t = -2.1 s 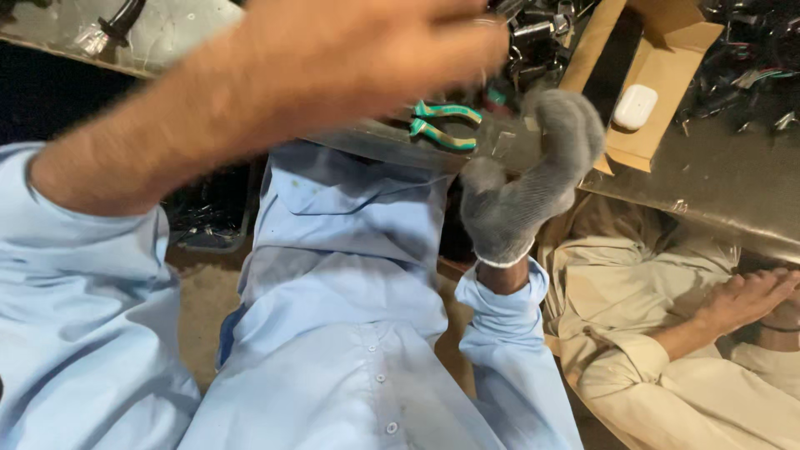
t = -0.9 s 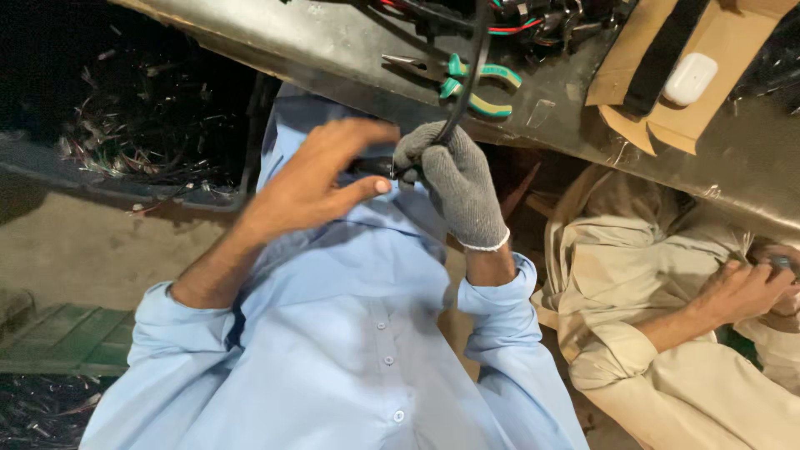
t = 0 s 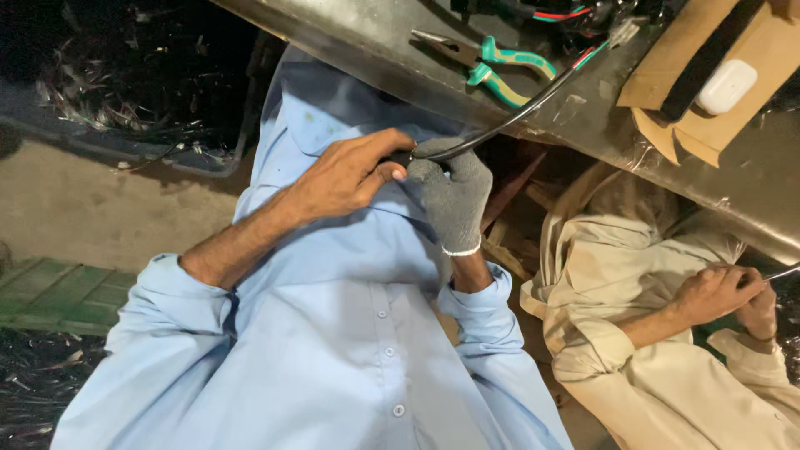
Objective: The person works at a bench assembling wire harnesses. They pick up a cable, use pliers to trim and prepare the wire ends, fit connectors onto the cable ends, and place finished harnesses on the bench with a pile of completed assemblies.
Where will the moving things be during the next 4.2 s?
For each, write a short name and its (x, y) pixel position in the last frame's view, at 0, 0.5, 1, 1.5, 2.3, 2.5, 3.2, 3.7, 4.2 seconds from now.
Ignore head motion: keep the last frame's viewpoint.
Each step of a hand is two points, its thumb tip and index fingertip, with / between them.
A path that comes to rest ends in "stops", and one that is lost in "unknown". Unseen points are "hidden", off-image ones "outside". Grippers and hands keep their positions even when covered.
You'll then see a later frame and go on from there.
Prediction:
green and yellow needle-nose pliers: (485, 64) (485, 64) (420, 155) (417, 154) (406, 156) (405, 149) (411, 156) (482, 63) (483, 62)
black sleeved wire harness: (510, 120) (496, 99) (477, 101) (476, 124) (460, 104) (462, 100) (463, 109) hidden hidden
left hand: (398, 169)/(405, 144) (400, 152)/(407, 127) (393, 167)/(383, 126) (387, 162)/(384, 137) (387, 137)/(379, 100) (387, 133)/(379, 95) (402, 143)/(384, 99) (210, 90)/(152, 67) (209, 369)/(161, 342)
right hand: (414, 164)/(422, 150) (428, 140)/(436, 129) (391, 159)/(399, 140) (401, 153)/(409, 134) (386, 164)/(401, 149) (385, 157)/(404, 143) (388, 155)/(403, 137) (442, 78)/(489, 34) (438, 66)/(491, 34)

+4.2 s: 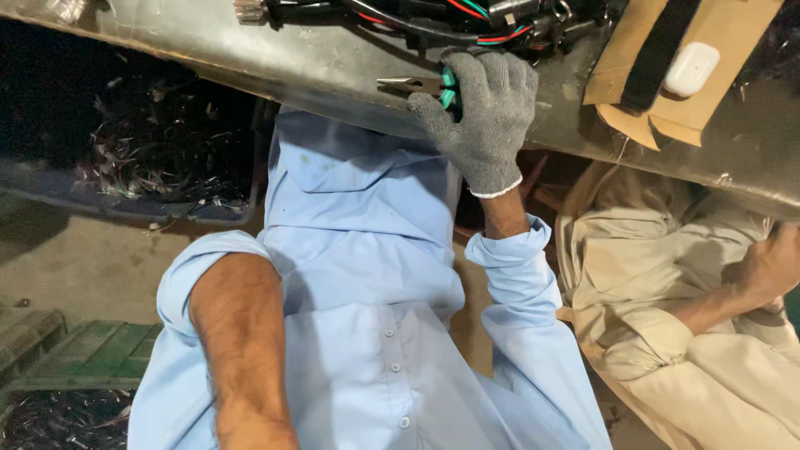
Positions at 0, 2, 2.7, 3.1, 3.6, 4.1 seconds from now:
black sleeved wire harness: hidden outside (408, 182) (347, 150) (504, 120) (512, 133)
right hand: (409, 97)/(449, 62) (524, 29)/(528, 20) (406, 192)/(408, 178) (402, 183)/(400, 156) (412, 170)/(406, 156) (393, 187)/(400, 166)

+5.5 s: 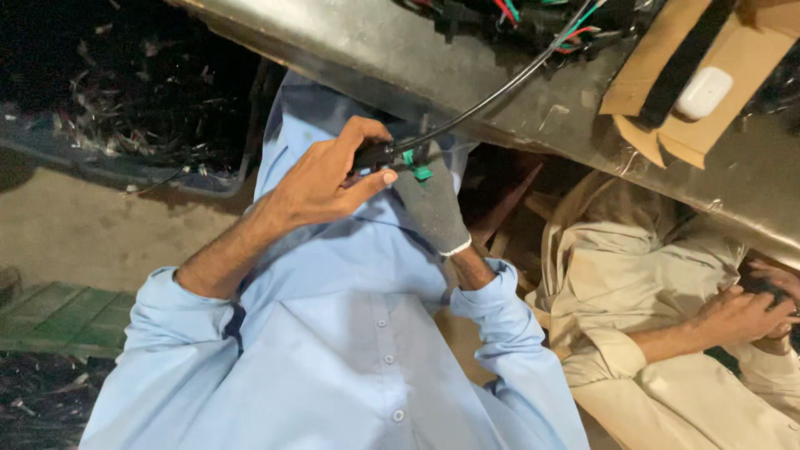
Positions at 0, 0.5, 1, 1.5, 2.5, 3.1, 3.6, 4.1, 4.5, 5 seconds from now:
green and yellow needle-nose pliers: (416, 164) (409, 166) (395, 168) (387, 155) (405, 160) (399, 165) (464, 67) (473, 69) stops
black sleeved wire harness: (488, 101) (471, 130) (455, 111) (454, 114) (471, 118) (456, 90) hidden hidden hidden hidden
black sleeved wire harness: hidden hidden hidden hidden hidden hidden hidden hidden (414, 110) (394, 151)
left hand: (388, 181)/(379, 138) (377, 171)/(377, 150) (378, 155)/(367, 122) (380, 148)/(364, 107) (394, 160)/(383, 119) (379, 158)/(362, 124) (219, 66)/(186, 41) unknown
right hand: (384, 183)/(382, 170) (401, 169)/(401, 147) (375, 175)/(394, 167) (363, 162)/(378, 153) (383, 163)/(397, 145) (379, 171)/(389, 143) (429, 72)/(467, 38) (504, 107)/(565, 77) (463, 148)/(462, 135) (410, 169)/(402, 141)

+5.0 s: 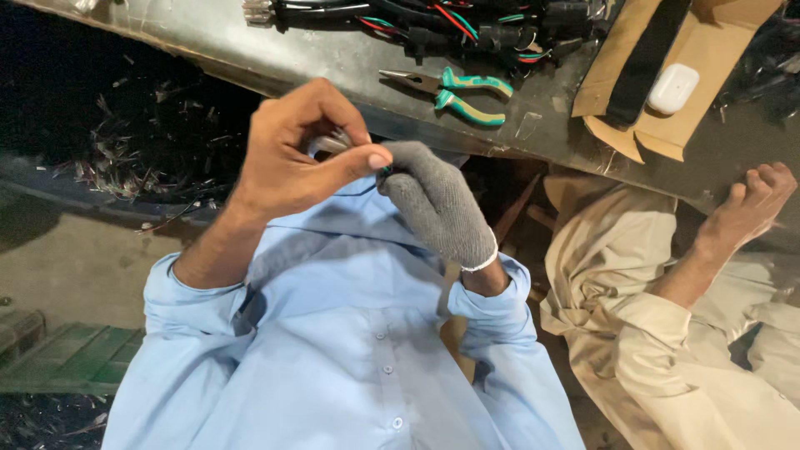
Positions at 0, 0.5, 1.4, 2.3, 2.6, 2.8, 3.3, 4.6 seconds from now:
green and yellow needle-nose pliers: (446, 91) (446, 91) (446, 91) (441, 167) (391, 183) (399, 177) (389, 190) (386, 185)
black sleeved wire harness: (381, 167) (463, 129) (470, 129) (448, 102) (442, 117) (445, 117) (421, 108) (411, 108)
left hand: (356, 140)/(327, 126) (381, 190)/(376, 163) (388, 189)/(386, 167) (382, 182)/(368, 142) (376, 188)/(368, 161) (369, 187)/(368, 167) (367, 179)/(351, 151) (366, 176)/(352, 142)
right hand: (398, 182)/(390, 158) (407, 162)/(397, 156) (398, 177)/(402, 167) (426, 151)/(444, 130) (373, 188)/(383, 163) (390, 182)/(393, 166) (376, 202)/(390, 187) (370, 197)/(383, 182)

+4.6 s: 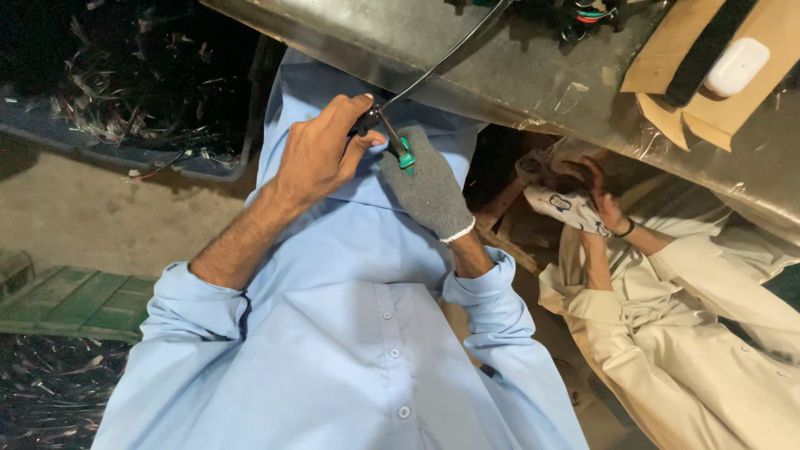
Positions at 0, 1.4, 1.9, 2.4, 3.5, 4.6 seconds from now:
green and yellow needle-nose pliers: (401, 149) (426, 140) (479, 41) (495, 50) stops
black sleeved wire harness: (440, 63) (370, 53) hidden hidden hidden hidden
black sleeved wire harness: hidden hidden hidden outside (375, 111) (518, 105)
left hand: (381, 139)/(369, 98) (338, 128)/(302, 89) (324, 6)/outside outside (258, 18)/outside (408, 157)/(414, 132)
right hand: (383, 162)/(398, 146) (405, 148)/(419, 116) (444, 44)/(490, 6) (562, 118)/(677, 96) (429, 149)/(425, 128) (427, 150)/(431, 138)

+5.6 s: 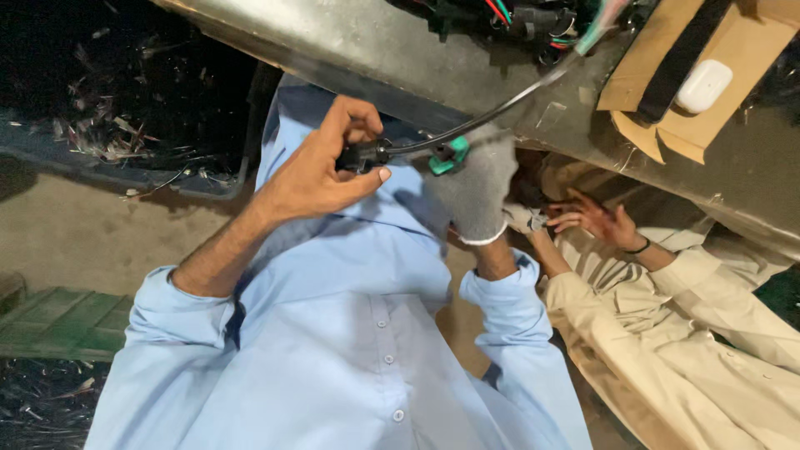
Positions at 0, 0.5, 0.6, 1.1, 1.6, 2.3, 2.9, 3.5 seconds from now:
green and yellow needle-nose pliers: (446, 155) (399, 163) (402, 161) (400, 170) (396, 168) (405, 167) (404, 158) (472, 66)
black sleeved wire harness: (488, 117) (466, 123) (465, 125) (449, 101) (450, 104) (466, 119) (465, 102) hidden
left hand: (385, 173)/(376, 125) (383, 178)/(374, 151) (382, 179)/(375, 154) (379, 165)/(360, 132) (376, 152)/(369, 120) (380, 161)/(379, 141) (389, 158)/(376, 125) (291, 32)/(275, 13)
right hand: (419, 147)/(446, 133) (378, 167)/(391, 138) (382, 164)/(394, 141) (383, 183)/(400, 165) (377, 177)/(393, 163) (386, 167)/(395, 149) (381, 161)/(396, 145) (438, 78)/(481, 46)

